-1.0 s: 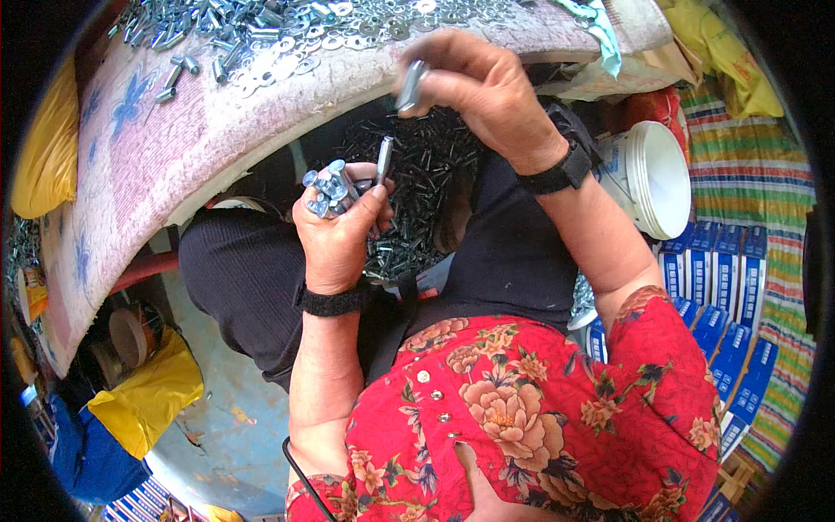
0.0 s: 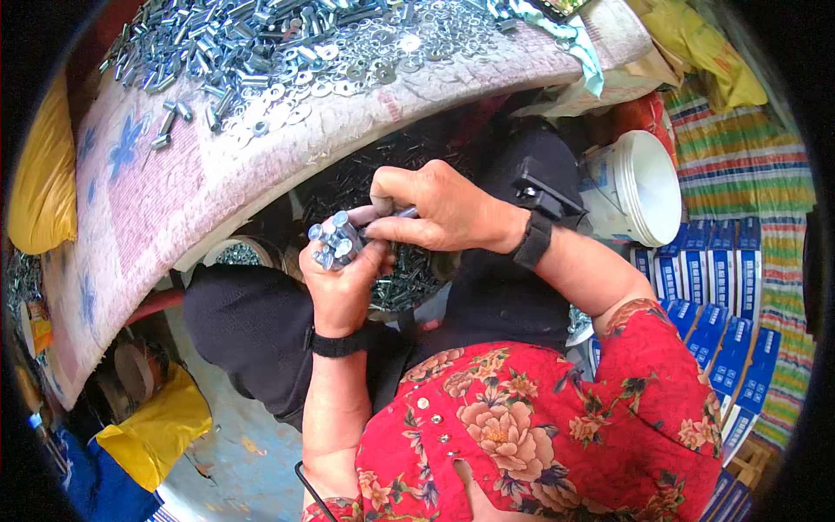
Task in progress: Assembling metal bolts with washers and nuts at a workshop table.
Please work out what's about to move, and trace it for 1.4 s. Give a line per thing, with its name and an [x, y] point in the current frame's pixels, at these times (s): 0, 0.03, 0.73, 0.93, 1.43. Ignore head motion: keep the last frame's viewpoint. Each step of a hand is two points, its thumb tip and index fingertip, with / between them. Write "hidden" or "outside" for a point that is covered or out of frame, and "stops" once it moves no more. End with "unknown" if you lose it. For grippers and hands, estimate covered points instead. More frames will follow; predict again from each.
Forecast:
bunch of silver bolts: [335, 241] [336, 241] [324, 230] [325, 227] [343, 222]
single silver bolt: [369, 231] [370, 228] [361, 215] [356, 204] [375, 202]
metal sleeve tube: [401, 215] [399, 211] [361, 212] [356, 200] [376, 203]
flat silver washer: [410, 43] [410, 43] [404, 41] [407, 40] [369, 167]
left hand: [382, 238]/[374, 212] [383, 238]/[375, 213] [354, 225]/[355, 208] [351, 215]/[354, 200] [369, 211]/[372, 195]
right hand: [376, 230]/[388, 205] [373, 227]/[386, 203] [408, 60]/[411, 54] [415, 50]/[415, 43] [380, 171]/[372, 156]

